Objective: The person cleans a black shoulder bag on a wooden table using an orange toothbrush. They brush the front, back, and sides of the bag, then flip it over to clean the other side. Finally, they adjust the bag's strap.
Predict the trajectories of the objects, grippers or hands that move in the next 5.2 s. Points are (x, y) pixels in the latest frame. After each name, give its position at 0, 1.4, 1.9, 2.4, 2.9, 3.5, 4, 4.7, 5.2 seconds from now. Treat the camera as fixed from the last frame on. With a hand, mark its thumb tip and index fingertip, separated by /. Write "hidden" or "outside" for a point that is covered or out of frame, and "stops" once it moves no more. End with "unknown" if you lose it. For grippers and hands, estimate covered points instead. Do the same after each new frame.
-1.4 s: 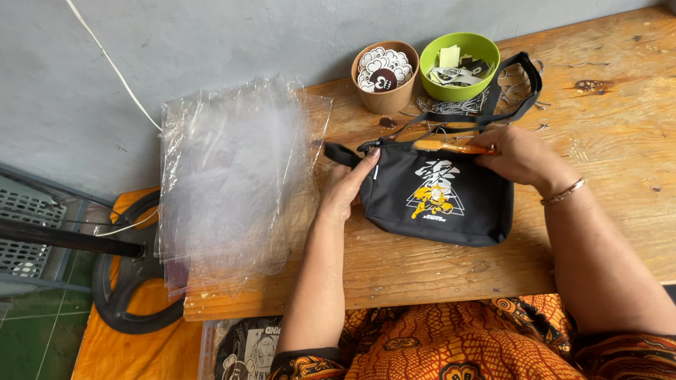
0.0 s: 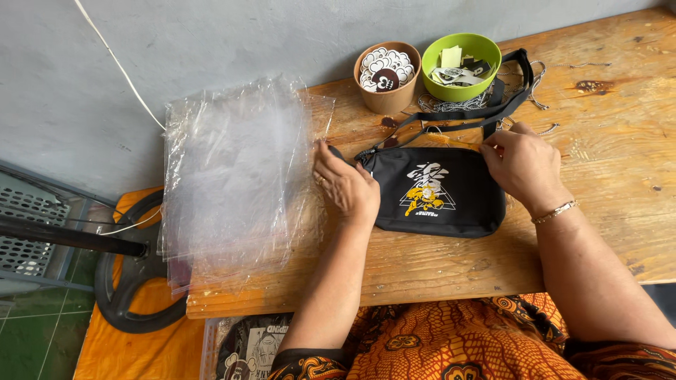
orange toothbrush: hidden (503, 157) (510, 140) (487, 121) (489, 108) (559, 75) (556, 41) (459, 131) (452, 89)
left hand: (358, 165)/(321, 143) (455, 199)/(407, 155) (445, 187)/(406, 156) (434, 156)/(420, 161) (449, 193)/(427, 160) (450, 190)/(427, 157) (449, 190)/(426, 157) (451, 195)/(425, 148) (455, 195)/(426, 150)
right hand: (483, 148)/(489, 150) (512, 157)/(524, 160) (531, 139)/(532, 140) (487, 136)/(506, 131) (485, 129)/(514, 115) (522, 100)/(521, 92) (505, 76)/(503, 57) (451, 159)/(469, 155) (437, 120)/(443, 102)

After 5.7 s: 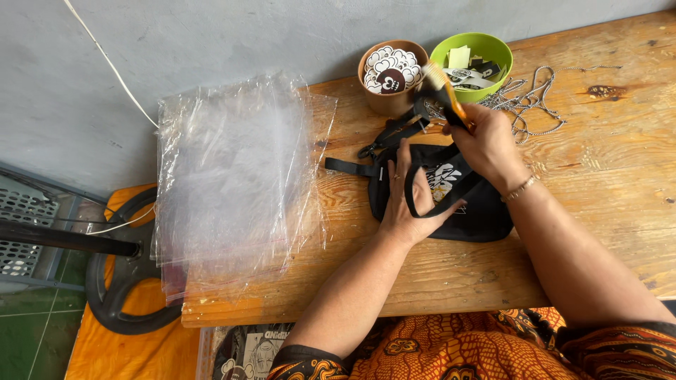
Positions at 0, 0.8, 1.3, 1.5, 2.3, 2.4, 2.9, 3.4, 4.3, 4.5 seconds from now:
orange toothbrush: (453, 101) (432, 193) (437, 114) (432, 115) (424, 100) (443, 88) (488, 77) (450, 180) (442, 142) (476, 109)
left hand: (466, 201)/(409, 138) (445, 183)/(444, 180) (465, 198)/(439, 186) (464, 199)/(441, 187) (463, 199)/(434, 191) (462, 199)/(435, 191) (458, 190)/(435, 177) (429, 185)/(424, 157) (434, 203)/(432, 174) (437, 203)/(433, 174)
right hand: (452, 131)/(447, 122) (451, 214)/(456, 211) (439, 137)/(433, 114) (427, 130)/(427, 137) (434, 123)/(430, 120) (449, 114)/(446, 113) (487, 104)/(483, 98) (440, 203)/(452, 173) (458, 157)/(453, 149) (496, 133)/(498, 130)

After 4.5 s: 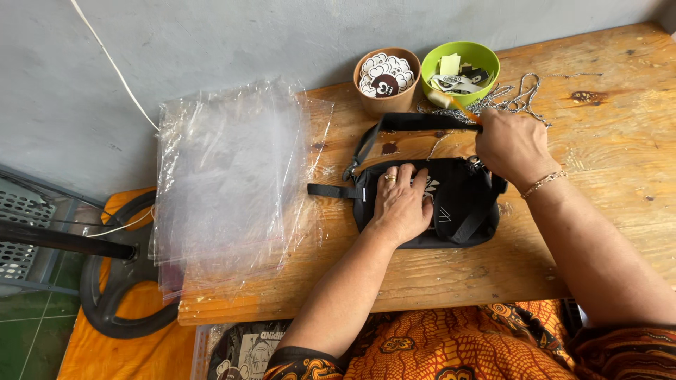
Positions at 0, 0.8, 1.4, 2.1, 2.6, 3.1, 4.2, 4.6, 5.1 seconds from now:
orange toothbrush: (465, 112) (451, 120) (478, 88) (370, 100) (451, 158) (453, 140) (474, 166) (479, 159) (433, 173)
left hand: (429, 202)/(425, 173) (430, 200)/(426, 171) (430, 198)/(426, 170) (443, 188)/(424, 163) (439, 194)/(421, 166) (437, 198)/(422, 168) (411, 188)/(398, 143) (409, 189)/(388, 139) (416, 197)/(392, 135)
right hand: (484, 134)/(486, 132) (465, 134)/(464, 132) (479, 118)/(493, 117) (381, 98)/(383, 91) (466, 165)/(466, 153) (458, 154)/(468, 144) (486, 169)/(486, 169) (495, 161)/(492, 159) (441, 170)/(433, 167)

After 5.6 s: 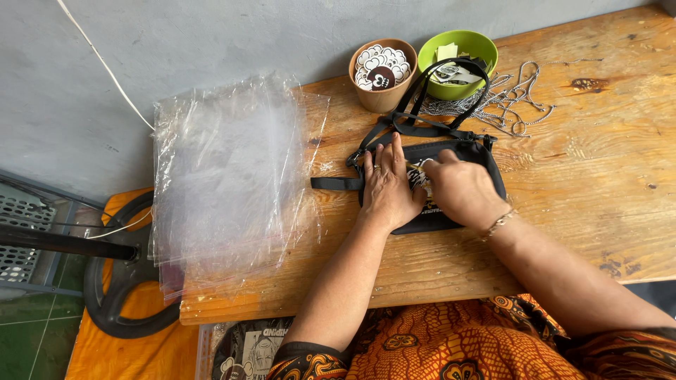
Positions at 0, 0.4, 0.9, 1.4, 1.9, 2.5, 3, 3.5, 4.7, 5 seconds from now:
black shoulder bag with printed graphic: (433, 186) (430, 183) (422, 180) stops
orange toothbrush: (421, 171) (506, 136) (486, 135) (481, 148) (436, 205) (419, 202) (489, 172) (487, 186) (416, 150) (475, 135)
left hand: (420, 190)/(394, 135) (412, 181)/(395, 147) (406, 170)/(396, 147) (399, 157)/(388, 141) (400, 158)/(391, 142) (403, 157)/(394, 147) (412, 175)/(397, 146) (411, 181)/(398, 147) (418, 189)/(373, 121) (419, 187)/(375, 125)
right hand: (431, 188)/(435, 180) (519, 145)/(518, 142) (508, 147)/(505, 142) (494, 151)/(490, 146) (451, 204)/(449, 206) (426, 200)/(424, 197) (509, 170)/(503, 169) (504, 184)/(502, 180) (436, 154)/(425, 153) (504, 146)/(488, 135)

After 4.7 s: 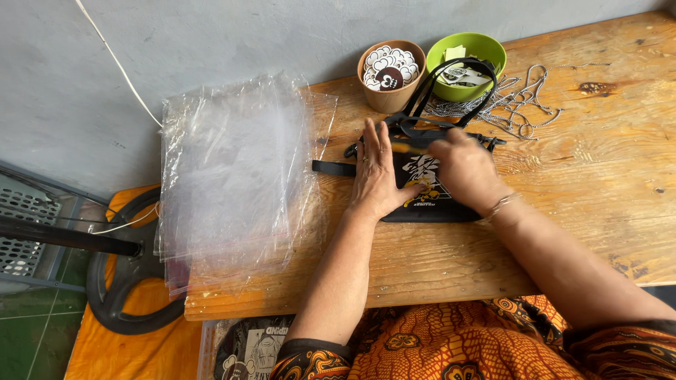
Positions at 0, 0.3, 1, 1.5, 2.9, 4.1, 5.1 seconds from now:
orange toothbrush: (423, 151) (482, 137) (554, 133) (538, 121) (536, 133) (419, 154) (503, 143)
left hand: (424, 190)/(381, 121) (426, 188)/(382, 125) (423, 188)/(391, 138) (425, 189)/(396, 141) (426, 188)/(394, 139) (432, 196)/(380, 124) (429, 194)/(379, 126)
right hand: (442, 156)/(431, 154) (511, 148)/(495, 137) (588, 146)/(571, 139) (570, 128)/(553, 120) (570, 138)/(549, 131) (434, 157)/(419, 159) (531, 147)/(515, 145)

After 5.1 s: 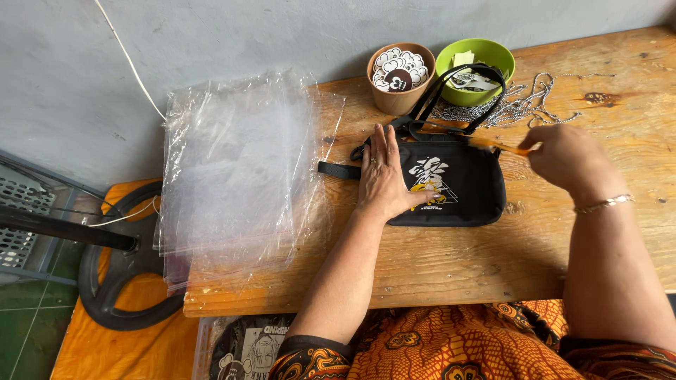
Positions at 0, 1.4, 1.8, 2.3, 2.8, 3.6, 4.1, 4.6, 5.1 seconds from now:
orange toothbrush: (509, 149) (511, 146) (510, 153) (429, 198) (530, 154) (521, 167) stops
left hand: (435, 197)/(388, 127) (437, 190)/(406, 145) (411, 157)/(396, 135) (407, 156)/(396, 132) (423, 176)/(407, 144) (411, 160)/(400, 138) (400, 154)/(395, 150) (407, 147)/(392, 145) (383, 136)/(363, 146)
right hand: (538, 154)/(521, 151) (541, 153)/(522, 148) (537, 155)/(519, 150) (435, 196)/(435, 196) (560, 155)/(544, 149) (526, 151)/(535, 144) (428, 155)/(431, 144) (430, 148)/(438, 142) (426, 144)/(439, 140)

